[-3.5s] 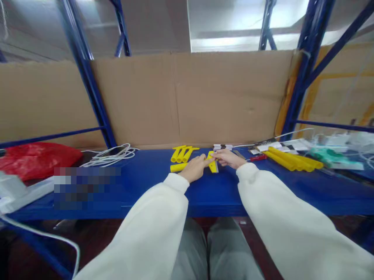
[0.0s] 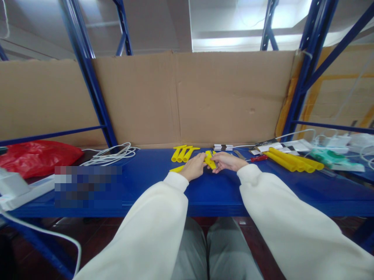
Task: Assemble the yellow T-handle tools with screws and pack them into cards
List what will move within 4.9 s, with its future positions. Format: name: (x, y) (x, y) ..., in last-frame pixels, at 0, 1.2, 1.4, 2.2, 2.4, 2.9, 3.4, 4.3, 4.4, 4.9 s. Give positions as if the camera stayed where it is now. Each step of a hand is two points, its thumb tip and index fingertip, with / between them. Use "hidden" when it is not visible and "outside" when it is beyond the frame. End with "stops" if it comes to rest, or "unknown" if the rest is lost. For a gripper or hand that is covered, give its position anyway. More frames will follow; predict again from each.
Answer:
yellow T-handle scraper: (206, 160) (205, 159) (205, 159) (182, 168) (182, 168) (182, 168) (182, 168) (199, 145) (199, 142) (198, 165)
left hand: (204, 163)/(207, 158) (200, 162)/(206, 157) (200, 162)/(206, 157) (205, 164)/(206, 162) (204, 164)/(206, 162) (204, 164)/(206, 162) (204, 164)/(207, 161) (202, 145)/(203, 144) (202, 142)/(203, 142) (205, 153)/(206, 151)
right hand: (208, 160)/(207, 163) (207, 159)/(206, 162) (210, 155)/(209, 160) (235, 155)/(230, 154) (236, 156)/(232, 156) (236, 156)/(233, 157) (233, 156)/(233, 158) (227, 156)/(230, 154) (227, 156)/(229, 154) (228, 155)/(227, 155)

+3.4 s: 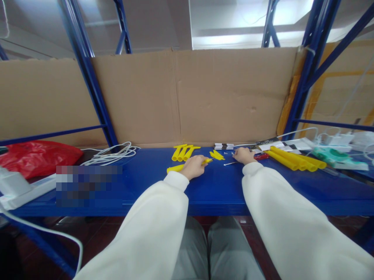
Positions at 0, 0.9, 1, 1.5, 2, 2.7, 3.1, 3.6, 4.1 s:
yellow T-handle scraper: (183, 167) (199, 144) (200, 141) (198, 165) (199, 167) stops
left hand: (205, 163)/(207, 160) (203, 144)/(204, 143) (203, 141)/(204, 141) (206, 152)/(207, 150) unknown
right hand: (233, 155)/(234, 157) (228, 155)/(230, 153) (227, 155)/(230, 153) (229, 154)/(227, 154) (211, 156)/(214, 159) (210, 157)/(213, 159) (211, 157)/(213, 159) stops

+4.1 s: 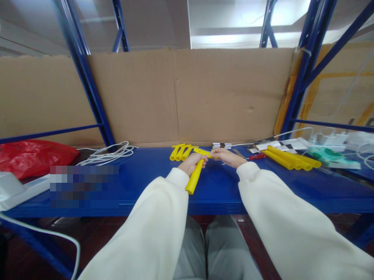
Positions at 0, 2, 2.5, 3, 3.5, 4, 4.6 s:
red-handled screwdriver: (250, 158) (247, 158) (239, 154) (236, 153) (236, 153) (234, 155) (232, 158)
left hand: (206, 158)/(208, 156) (203, 158)/(203, 158) (201, 160)/(201, 160) (203, 162)/(202, 163) (202, 164)/(203, 162) (200, 164)/(201, 162) (196, 163)/(196, 159)
right hand: (208, 155)/(211, 155) (254, 157)/(248, 157) (243, 153)/(238, 154) (239, 154)/(235, 154) (240, 154)/(235, 154) (238, 156)/(234, 156) (234, 159)/(234, 158)

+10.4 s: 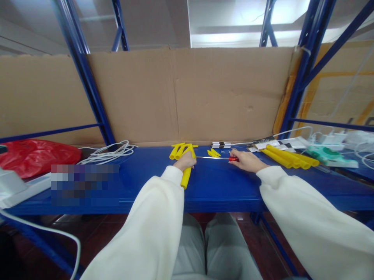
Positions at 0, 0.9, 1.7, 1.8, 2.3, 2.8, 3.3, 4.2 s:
yellow T-handle scraper: (188, 170) (188, 170) (193, 166) (194, 165) (193, 164) (199, 161) stops
left hand: (193, 164)/(195, 165) (193, 164)/(195, 165) (202, 158)/(201, 154) (203, 158)/(201, 150) (202, 158)/(202, 148) (198, 162)/(205, 156) stops
right hand: (230, 160)/(230, 158) (229, 161)/(228, 157) (231, 161)/(232, 161) (231, 160)/(232, 160) (234, 161)/(234, 161) (233, 161)/(233, 160) (228, 152)/(222, 151) (227, 154)/(224, 156)

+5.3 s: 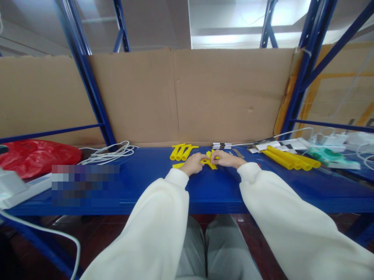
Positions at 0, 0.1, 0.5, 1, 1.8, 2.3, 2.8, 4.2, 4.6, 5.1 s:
left hand: (202, 163)/(209, 157) (202, 163)/(208, 157) (202, 162)/(208, 156) (202, 162)/(208, 155) (204, 164)/(213, 158) (202, 162)/(212, 157) (202, 161)/(211, 155) (208, 158)/(205, 149) (207, 159)/(204, 149) (208, 160)/(209, 150)
right hand: (211, 161)/(211, 164) (211, 161)/(211, 164) (211, 160)/(210, 162) (212, 159)/(210, 160) (212, 158)/(212, 153) (227, 151)/(223, 150) (239, 154)/(232, 153) (233, 156)/(232, 157) (230, 152)/(228, 155) (212, 152)/(214, 154)

